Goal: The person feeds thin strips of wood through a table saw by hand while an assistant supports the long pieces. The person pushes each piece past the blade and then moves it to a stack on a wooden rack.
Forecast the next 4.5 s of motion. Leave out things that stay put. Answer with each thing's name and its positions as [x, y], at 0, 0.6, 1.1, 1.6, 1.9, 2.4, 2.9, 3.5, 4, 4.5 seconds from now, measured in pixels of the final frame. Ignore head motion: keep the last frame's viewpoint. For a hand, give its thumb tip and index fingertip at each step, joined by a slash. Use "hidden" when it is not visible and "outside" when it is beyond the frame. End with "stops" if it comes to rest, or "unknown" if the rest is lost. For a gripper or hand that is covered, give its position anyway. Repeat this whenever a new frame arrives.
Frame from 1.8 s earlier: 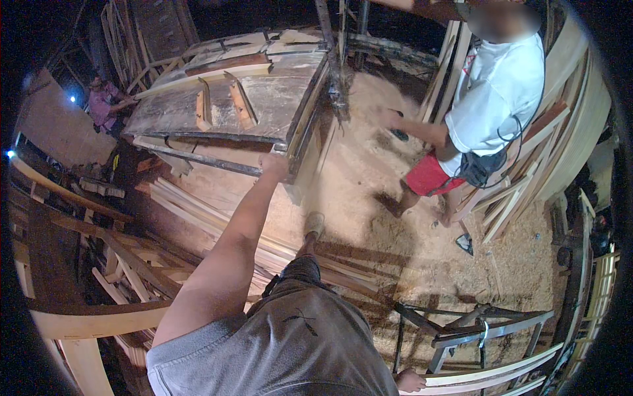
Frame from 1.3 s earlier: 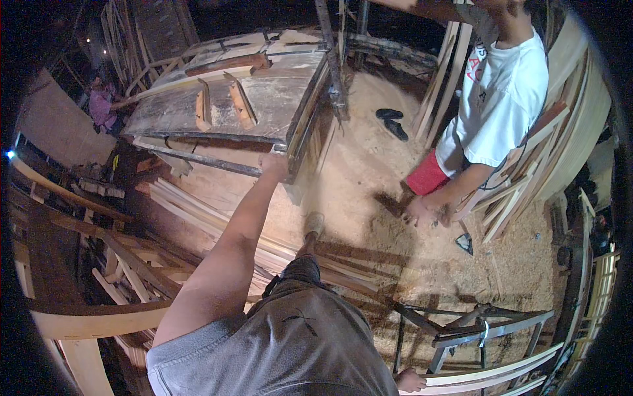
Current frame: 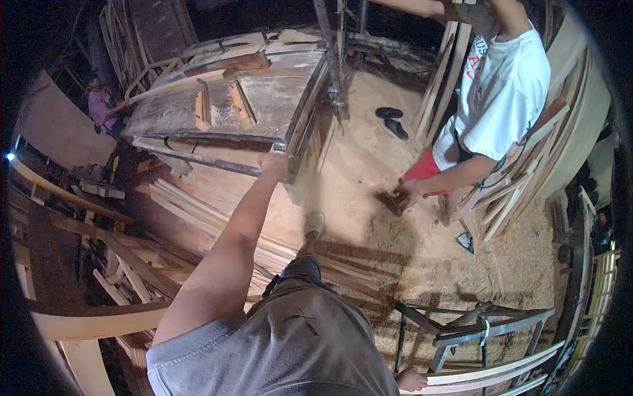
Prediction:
left hand: [283, 169]/[280, 163] [281, 169]/[279, 163] [281, 169]/[279, 162] [283, 169]/[280, 163] [283, 168]/[280, 163] [275, 216]/[269, 208] [297, 253]/[288, 249] [306, 256]/[304, 251] stops
right hand: [418, 374]/[422, 379] [435, 380]/[429, 388] [436, 387]/[430, 392] [420, 367]/[422, 376] [423, 366]/[423, 375] [418, 368]/[422, 377] [417, 367]/[422, 376] [416, 370]/[423, 378] stops

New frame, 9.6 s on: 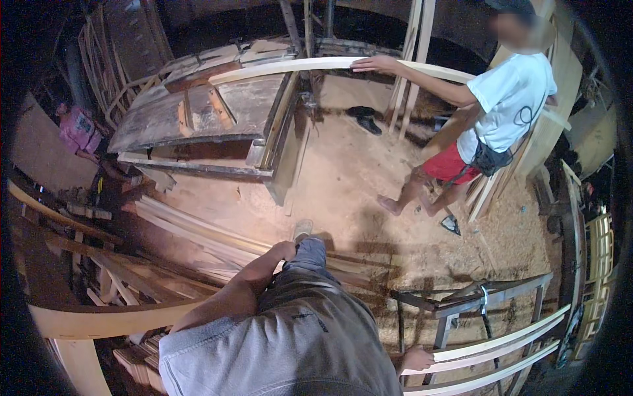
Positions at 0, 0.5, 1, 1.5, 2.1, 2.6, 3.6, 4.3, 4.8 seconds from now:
left hand: [293, 257]/[290, 253] [293, 258]/[290, 253] [294, 258]/[294, 255] [294, 259]/[293, 257] [257, 166]/[248, 160] [266, 167]/[262, 164] [261, 165]/[260, 162] [270, 88]/[269, 88] [262, 83]/[260, 86]
right hand: [424, 349]/[429, 357] [424, 348]/[430, 356] [427, 346]/[432, 353] [423, 335]/[428, 342] [427, 336]/[430, 343] [429, 344]/[431, 351] unknown

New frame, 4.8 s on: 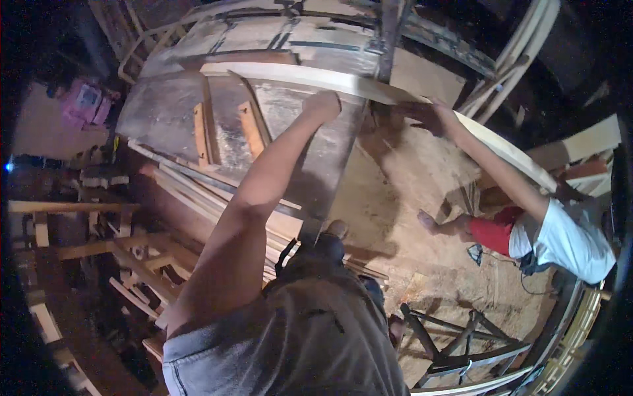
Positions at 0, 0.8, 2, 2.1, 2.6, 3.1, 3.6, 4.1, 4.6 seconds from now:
left hand: [330, 99]/[325, 98] [285, 75]/[281, 73] [333, 171]/[329, 149] [340, 186]/[334, 162] [346, 194]/[337, 167] [345, 196]/[336, 166] [310, 225]/[291, 211] [314, 231]/[305, 214] [317, 236]/[308, 223]
right hand: [395, 316]/[393, 317] [406, 308]/[403, 307] [424, 287]/[420, 284] [422, 285]/[418, 284] [406, 289]/[402, 289] [400, 299]/[397, 299] [422, 361]/[430, 364] [404, 383]/[407, 389] [401, 383]/[404, 386]

